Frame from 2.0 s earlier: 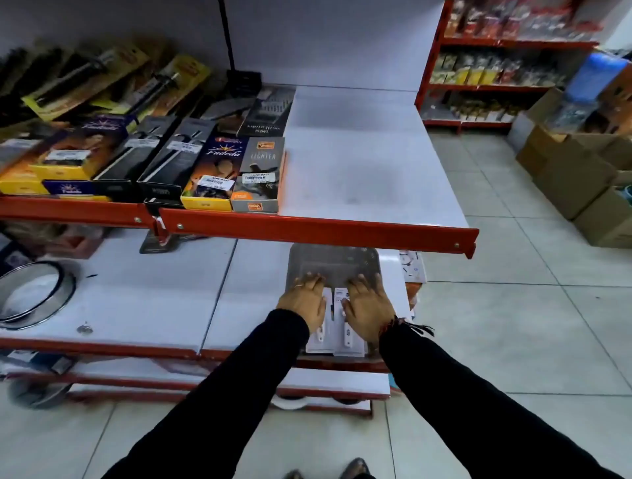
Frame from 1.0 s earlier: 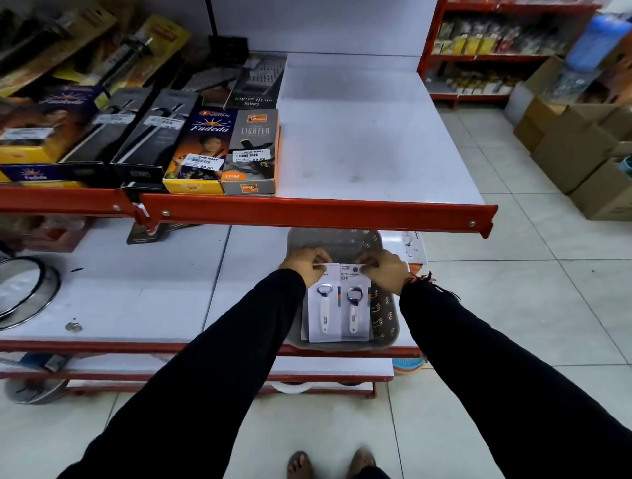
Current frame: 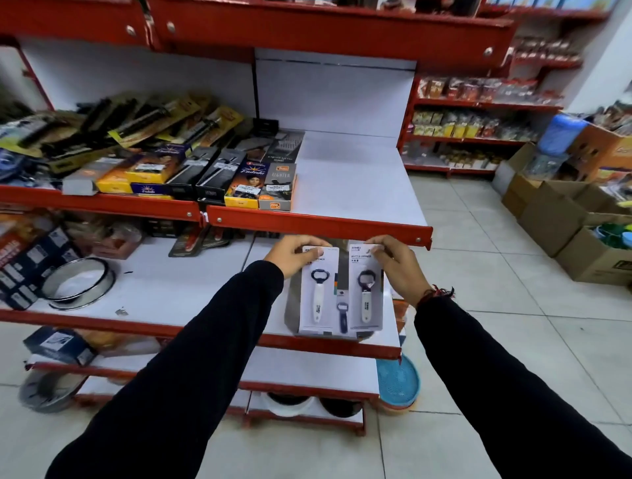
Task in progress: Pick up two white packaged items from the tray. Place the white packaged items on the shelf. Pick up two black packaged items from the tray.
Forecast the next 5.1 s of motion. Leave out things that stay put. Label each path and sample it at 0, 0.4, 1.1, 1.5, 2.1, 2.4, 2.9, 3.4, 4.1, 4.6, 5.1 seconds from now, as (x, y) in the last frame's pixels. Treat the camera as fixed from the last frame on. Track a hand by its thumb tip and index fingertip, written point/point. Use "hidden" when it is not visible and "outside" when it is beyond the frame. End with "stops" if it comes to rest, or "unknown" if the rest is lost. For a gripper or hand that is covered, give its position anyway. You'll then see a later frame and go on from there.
white bottle opener pack: (319, 288) (327, 217) (316, 192) (315, 203) (319, 198) stops
white bottle opener pack: (365, 286) (373, 212) (352, 199) (351, 208) (347, 203) stops
black bottle opener pack: (313, 314) (313, 314) (313, 314) (313, 314) (313, 314) (313, 314) (313, 314) (313, 314) (312, 313) (316, 298) (323, 286)
black bottle opener pack: (343, 314) (343, 314) (343, 314) (343, 314) (343, 314) (343, 314) (343, 314) (343, 314) (344, 315) (346, 304) (367, 291)
left hand: (320, 252)/(326, 249) (325, 176)/(333, 172) (316, 160)/(320, 160) (318, 172)/(319, 176) (334, 171)/(332, 149) (341, 208)/(338, 180) (332, 275)/(333, 251) (319, 282)/(316, 286) (313, 287)/(313, 288) (318, 282)/(317, 279) (327, 250)/(327, 246)
right hand: (376, 250)/(366, 247) (387, 172)/(375, 167) (361, 168)/(352, 167) (357, 179)/(349, 179) (361, 177)/(371, 159) (362, 207)/(370, 184) (354, 284)/(352, 264) (354, 292)/(347, 292) (343, 288)/(347, 283) (346, 282)/(347, 284) (366, 255)/(365, 255)

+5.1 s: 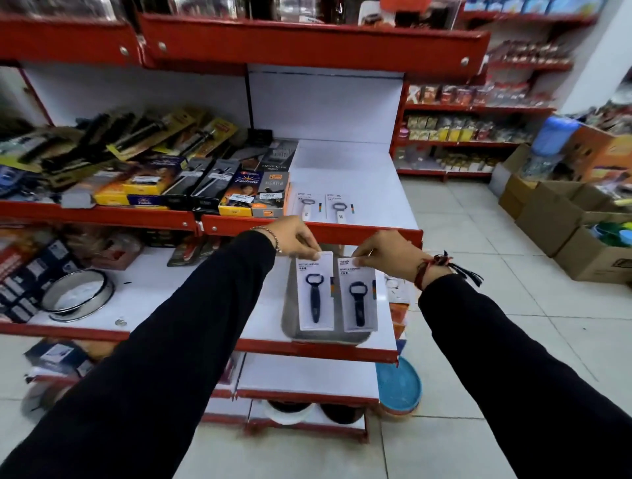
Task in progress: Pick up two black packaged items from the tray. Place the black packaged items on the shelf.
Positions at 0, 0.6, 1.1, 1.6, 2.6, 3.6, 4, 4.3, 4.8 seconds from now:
black bottle opener pack: (315, 291) (353, 212) (363, 190) (367, 211) stops
black bottle opener pack: (358, 295) (399, 213) (398, 191) (395, 210) stops
left hand: (319, 256)/(319, 252) (357, 166)/(359, 165) (365, 154)/(366, 156) (367, 184)/(366, 186) (343, 224)/(344, 206) (336, 224)/(341, 206) (330, 223)/(328, 206) stops
right hand: (357, 260)/(356, 260) (403, 165)/(401, 167) (396, 157)/(395, 160) (391, 185)/(389, 184) (374, 226)/(367, 208) (380, 224)/(376, 209) (399, 224)/(398, 215) (398, 226)/(394, 211) (397, 228)/(392, 213)

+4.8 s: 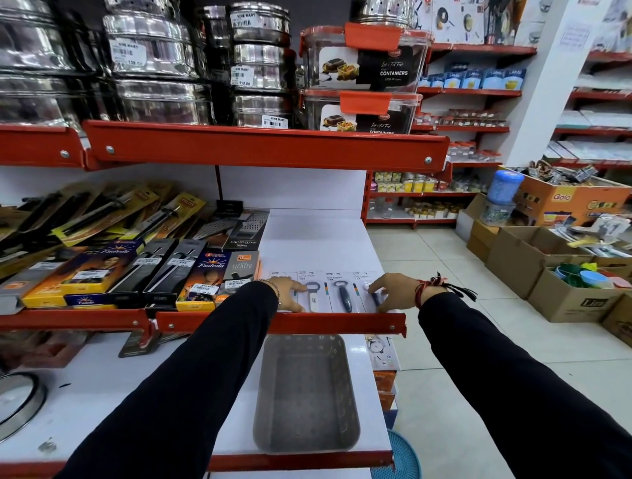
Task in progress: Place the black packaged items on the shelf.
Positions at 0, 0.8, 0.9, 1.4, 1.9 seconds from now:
right hand: (378, 310)/(370, 290) (362, 310)/(356, 293) (363, 310)/(356, 293) (362, 309)/(355, 292) (372, 306)/(368, 290)

